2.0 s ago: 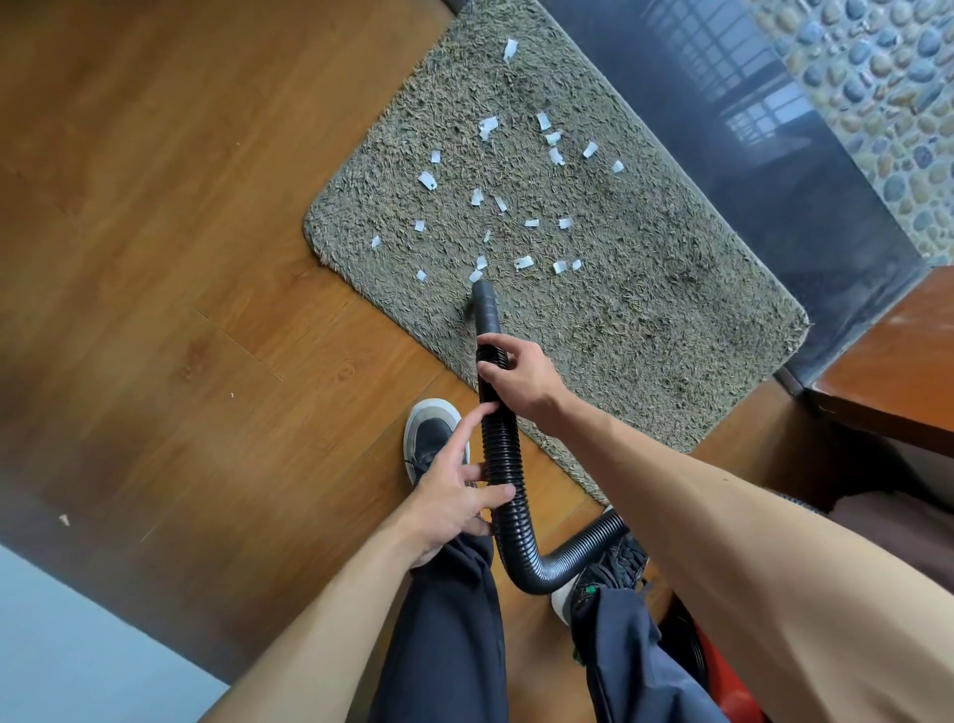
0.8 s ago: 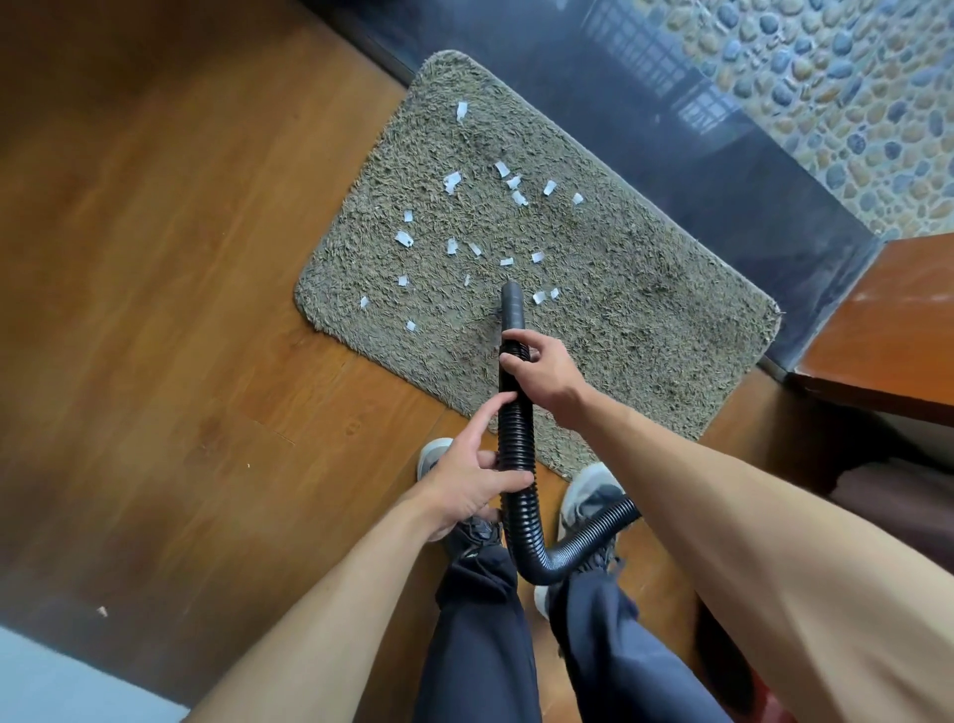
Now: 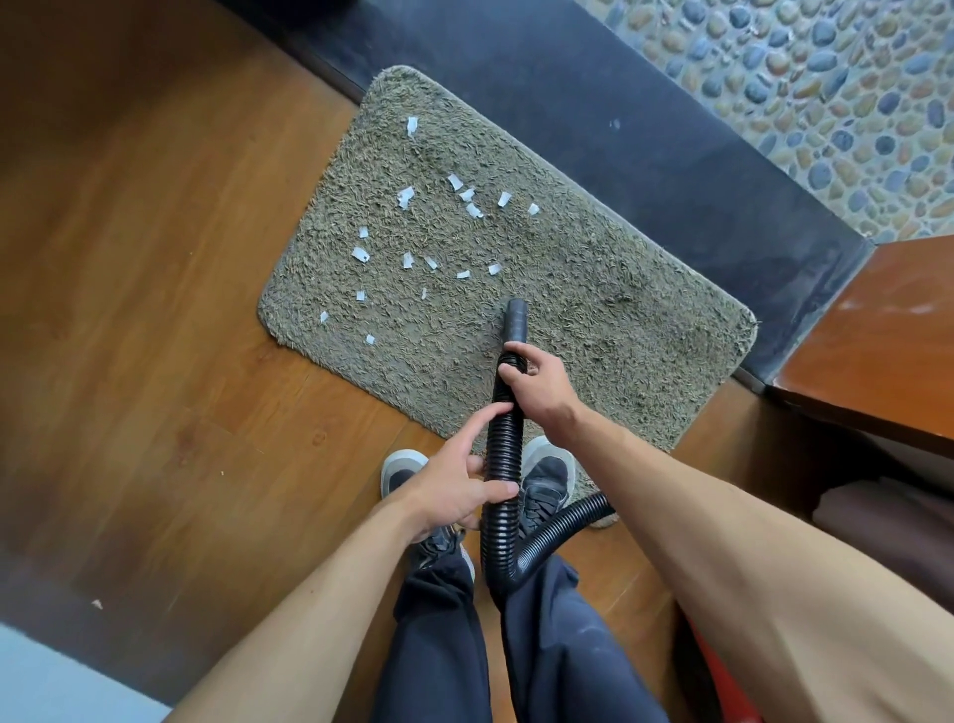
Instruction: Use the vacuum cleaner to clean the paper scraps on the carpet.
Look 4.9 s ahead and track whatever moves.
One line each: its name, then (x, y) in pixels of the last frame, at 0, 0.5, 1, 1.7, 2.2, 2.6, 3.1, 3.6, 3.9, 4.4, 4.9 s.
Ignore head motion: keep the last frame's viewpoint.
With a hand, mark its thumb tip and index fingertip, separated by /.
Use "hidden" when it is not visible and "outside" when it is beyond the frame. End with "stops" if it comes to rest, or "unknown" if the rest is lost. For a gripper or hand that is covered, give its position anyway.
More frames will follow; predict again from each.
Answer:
black ribbed vacuum hose: (501, 495) (496, 476) (451, 458) (456, 409) (458, 387) (448, 380) (464, 403) (457, 393) (447, 387) (448, 380) (466, 390)
left hand: (516, 487)/(517, 404) (512, 468)/(518, 385) (458, 452)/(459, 369) (460, 400)/(461, 320) (463, 376)/(459, 296) (450, 369)/(446, 292) (469, 394)/(473, 310) (462, 382)/(465, 301) (453, 377)/(448, 299) (452, 367)/(450, 291) (470, 380)/(473, 300)
right hand: (497, 369)/(497, 347) (502, 351)/(500, 327) (449, 332)/(452, 309) (452, 285)/(451, 266) (450, 261)/(448, 242) (437, 252)/(434, 233) (466, 280)/(465, 263) (460, 265)/(461, 247) (439, 260)/(438, 243) (441, 250)/(440, 233) (469, 265)/(468, 246)

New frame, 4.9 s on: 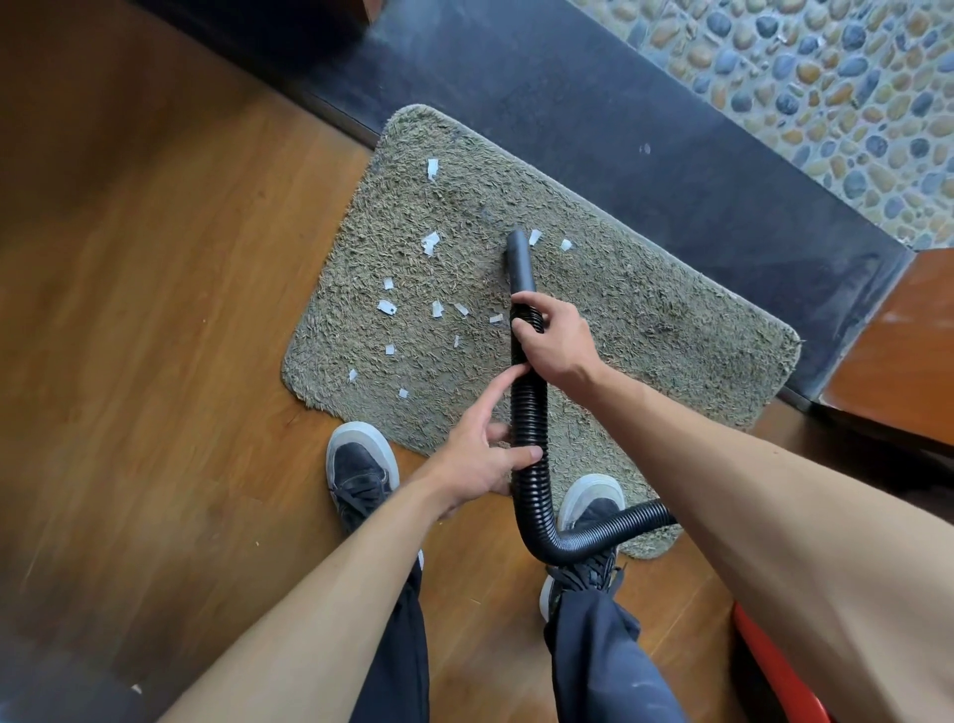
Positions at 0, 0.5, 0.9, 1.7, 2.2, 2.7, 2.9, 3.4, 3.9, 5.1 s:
black ribbed vacuum hose: (531, 462) (554, 467) (561, 487) (506, 536) (447, 539) (454, 535) (461, 533) (439, 527) (462, 556) (437, 575)
left hand: (540, 456)/(531, 367) (566, 459)/(573, 371) (577, 477)/(584, 388) (513, 537)/(501, 447) (448, 537)/(440, 448) (454, 529)/(449, 441) (460, 528)/(460, 438) (439, 522)/(432, 433) (465, 553)/(460, 461) (435, 574)/(421, 481)
right hand: (517, 322)/(511, 299) (556, 327)/(552, 304) (565, 345)/(561, 322) (478, 405)/(477, 380) (425, 403)/(424, 379) (441, 396)/(438, 373) (452, 395)/(452, 369) (423, 389)/(423, 364) (448, 418)/(446, 395) (413, 435)/(410, 411)

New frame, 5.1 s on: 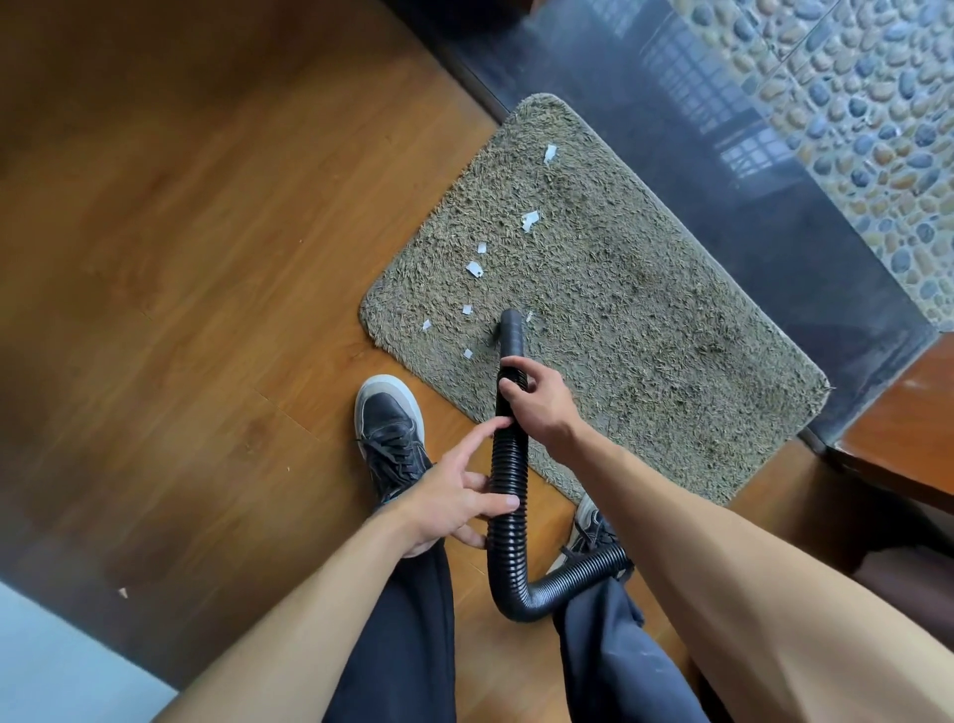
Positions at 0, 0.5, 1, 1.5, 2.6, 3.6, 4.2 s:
black ribbed vacuum hose: (507, 510) (523, 511) (513, 510) (501, 509) (472, 538) (471, 479) (479, 454)
left hand: (516, 503)/(512, 419) (533, 505)/(534, 419) (523, 503)/(522, 417) (509, 501)/(502, 417) (476, 530)/(466, 444) (481, 471)/(476, 385) (485, 439)/(484, 359)
right hand: (501, 381)/(496, 361) (523, 387)/(516, 369) (508, 385)/(504, 366) (484, 384)/(478, 363) (450, 414)/(443, 395) (454, 354)/(463, 326) (468, 330)/(473, 302)

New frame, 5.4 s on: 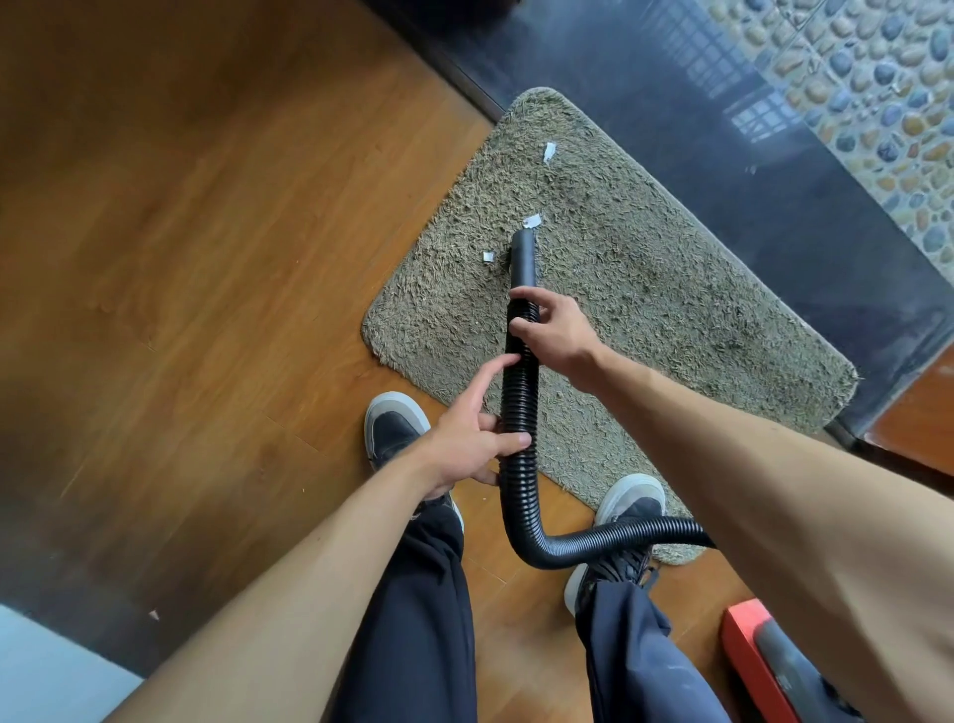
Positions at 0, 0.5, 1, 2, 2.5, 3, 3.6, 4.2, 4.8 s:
black ribbed vacuum hose: (519, 456) (475, 473) (482, 438) (534, 418) (547, 383) (571, 384) (529, 419) (516, 452) (524, 493)
left hand: (525, 442)/(524, 357) (481, 463)/(476, 378) (484, 431)/(489, 342) (542, 405)/(548, 316) (555, 355)/(559, 268) (582, 354)/(588, 269) (539, 408)/(533, 322) (526, 444)/(517, 358) (550, 477)/(558, 392)
right hand: (511, 324)/(507, 295) (468, 343)/(467, 311) (481, 310)/(483, 282) (531, 288)/(528, 260) (543, 240)/(538, 213) (575, 238)/(568, 214) (512, 294)/(507, 267) (494, 331)/(487, 303) (539, 359)/(542, 336)

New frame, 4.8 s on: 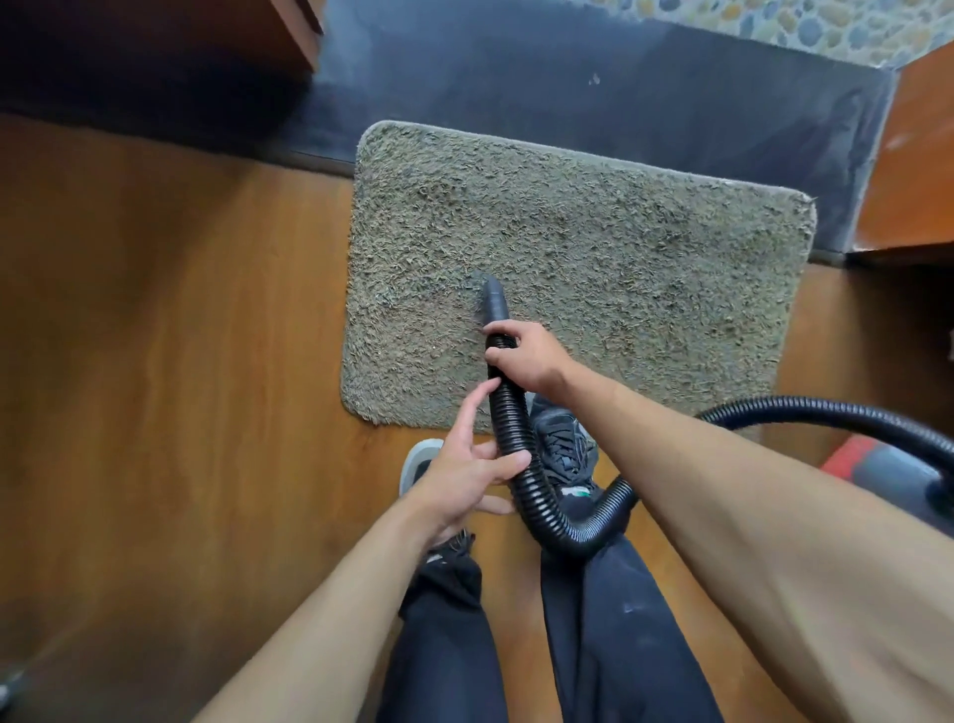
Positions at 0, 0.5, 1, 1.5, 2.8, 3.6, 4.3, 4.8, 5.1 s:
black ribbed vacuum hose: (525, 480) (498, 528) (482, 576) (566, 600) (639, 654) outside outside outside outside
left hand: (530, 458)/(502, 380) (499, 513)/(472, 437) (490, 571)/(458, 493) (579, 586)/(568, 505) (661, 618)/(662, 528) outside outside outside outside
right hand: (483, 356)/(480, 334) (451, 405)/(442, 382) (437, 456)/(428, 427) (549, 468)/(540, 439) (638, 474)/(635, 437) outside outside outside outside

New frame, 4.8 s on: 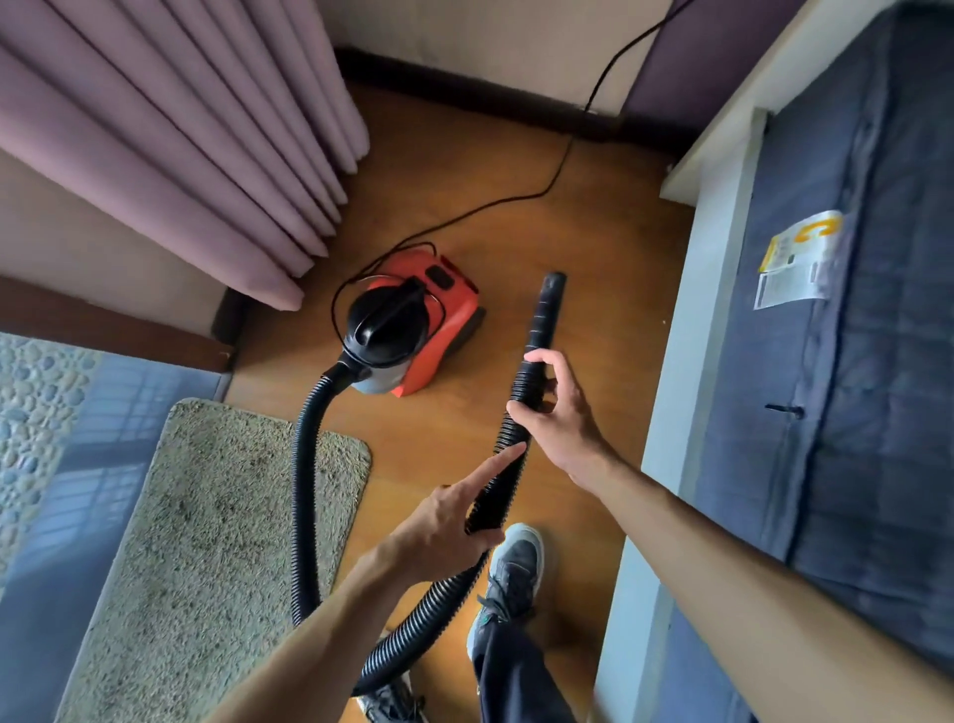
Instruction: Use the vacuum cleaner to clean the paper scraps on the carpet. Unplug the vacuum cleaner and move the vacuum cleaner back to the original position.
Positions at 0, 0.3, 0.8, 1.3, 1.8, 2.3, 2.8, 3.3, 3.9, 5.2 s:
black ribbed vacuum hose: (477, 534) (486, 509) (476, 472) (480, 474) (483, 482) (482, 486) (480, 486) (477, 486) (483, 485) (464, 502)
left hand: (501, 529)/(523, 435) (512, 510)/(541, 423) (501, 470)/(526, 398) (507, 461)/(528, 406) (517, 464)/(532, 413) (514, 462)/(526, 420) unknown
right hand: (512, 406)/(523, 362) (539, 395)/(556, 354) (531, 372)/(548, 342) (530, 386)/(545, 362) (529, 402)/(538, 379) (529, 392)/(543, 368) (446, 309)/(439, 271) (472, 320)/(470, 289) (510, 398)/(522, 373) (521, 439)/(531, 398)

